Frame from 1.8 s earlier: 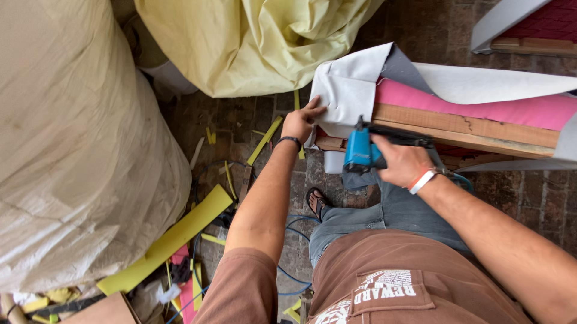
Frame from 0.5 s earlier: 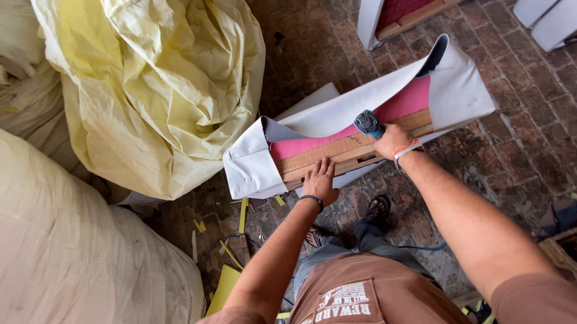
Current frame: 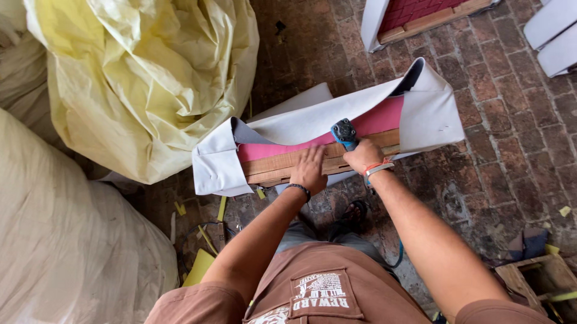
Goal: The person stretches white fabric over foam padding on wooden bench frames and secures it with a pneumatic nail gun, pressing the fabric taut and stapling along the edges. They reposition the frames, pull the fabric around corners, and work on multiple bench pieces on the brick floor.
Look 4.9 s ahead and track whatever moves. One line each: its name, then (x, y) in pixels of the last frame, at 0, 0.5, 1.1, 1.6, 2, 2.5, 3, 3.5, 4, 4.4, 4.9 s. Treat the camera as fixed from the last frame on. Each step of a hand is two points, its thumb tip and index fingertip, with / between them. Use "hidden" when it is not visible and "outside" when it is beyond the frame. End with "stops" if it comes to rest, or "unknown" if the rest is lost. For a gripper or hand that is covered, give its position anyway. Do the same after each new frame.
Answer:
blue pneumatic nail gun: (346, 136) (356, 125) (397, 177) outside outside outside hidden hidden hidden hidden hidden
padded wooden bench frame with white fabric: (326, 140) (323, 138) (312, 153) (333, 173) (334, 170) (312, 169) (328, 185) (341, 176) (343, 176) (355, 177) (360, 172)
left hand: (321, 173)/(320, 144) (317, 163)/(318, 136) (334, 183)/(341, 142) (359, 193)/(379, 166) (368, 190)/(370, 157) (354, 194)/(349, 160) (384, 166)/(391, 138) (409, 136)/(414, 136) (407, 162)/(412, 162) (421, 160)/(425, 147) (421, 180)/(432, 169)
right hand: (348, 155)/(352, 151) (354, 144)/(359, 145) (379, 184)/(386, 191) (518, 323)/outside outside (451, 221)/(468, 214) (419, 164)/(425, 158) (415, 166)/(428, 154) (417, 163)/(438, 149) (421, 170)/(437, 158) (454, 170)/(448, 165)

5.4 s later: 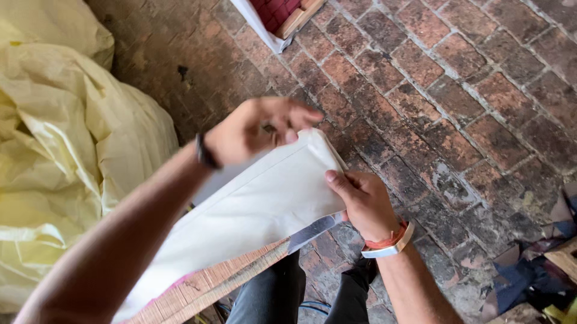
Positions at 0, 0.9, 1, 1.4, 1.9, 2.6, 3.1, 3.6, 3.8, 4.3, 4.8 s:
blue pneumatic nail gun: outside outside outside outside outside outside outside outside outside outside (436, 241)
padded wooden bench frame with white fabric: (221, 243) (233, 230) (232, 231) (239, 218) (233, 214) (228, 198) (226, 210) (234, 210) (236, 217) (220, 233) (214, 253)
left hand: (293, 140)/(286, 144) (291, 134)/(308, 123) (267, 145)/(286, 142) (314, 149)/(322, 118) (342, 145)/(333, 144) (358, 167)/(358, 130) (373, 191)/(364, 143) (363, 187)/(351, 148) (367, 192)/(358, 154) (372, 203)/(361, 161) (385, 211)/(349, 147)
right hand: (332, 176)/(332, 194) (362, 194)/(366, 215) (357, 193)/(362, 215) (363, 199)/(372, 222) (359, 185)/(360, 206) (360, 185)/(358, 198) (397, 222)/(390, 230) outside outside outside (414, 255)/(425, 243)

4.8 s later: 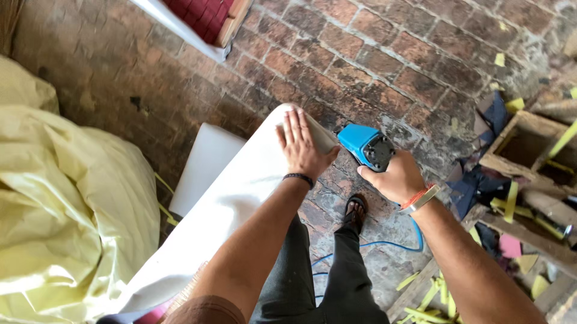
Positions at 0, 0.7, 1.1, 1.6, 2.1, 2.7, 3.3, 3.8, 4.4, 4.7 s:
blue pneumatic nail gun: (368, 148) (346, 132) (351, 136) (355, 149) (346, 149) (369, 161) (347, 164) (346, 164) (382, 187) (391, 198)
padded wooden bench frame with white fabric: (216, 225) (208, 230) (209, 230) (209, 233) (207, 232) (209, 228) (206, 224) (206, 220) (199, 228) (190, 231)
left hand: (339, 152)/(298, 111) (339, 147)/(300, 101) (335, 152)/(300, 104) (334, 152)/(300, 106) (333, 151)/(283, 116) (318, 150)/(276, 116) (308, 152)/(269, 115) (305, 152)/(271, 114) (292, 173)/(266, 130) (256, 196)/(226, 169)
right hand: (362, 170)/(368, 159) (358, 152)/(364, 147) (359, 157)/(365, 153) (363, 168)/(368, 161) (353, 170)/(359, 164) (363, 179)/(370, 173) (343, 182)/(350, 177) (342, 179)/(340, 174) (369, 202)/(377, 207) (376, 211)/(382, 200)

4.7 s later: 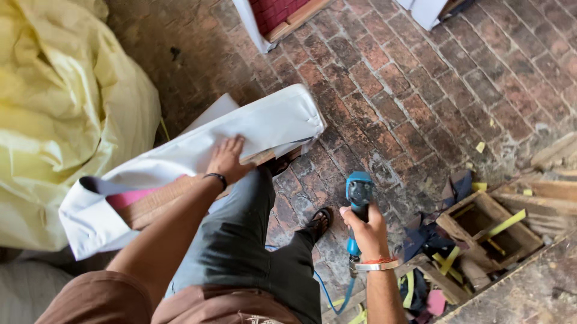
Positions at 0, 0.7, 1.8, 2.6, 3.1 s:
blue pneumatic nail gun: (360, 196) (207, 165) (169, 115) (162, 115) (119, 129)
padded wooden bench frame with white fabric: (189, 169) (195, 160) (165, 147) (171, 140) (169, 144)
left hand: (254, 167)/(240, 136) (220, 169)/(204, 145) (110, 196)/(94, 193) (105, 193)/(91, 189) (115, 204)/(91, 196)
right hand: (344, 209)/(352, 205) (237, 182)/(237, 147) (201, 132)/(184, 104) (194, 131)/(181, 105) (91, 165)/(62, 169)

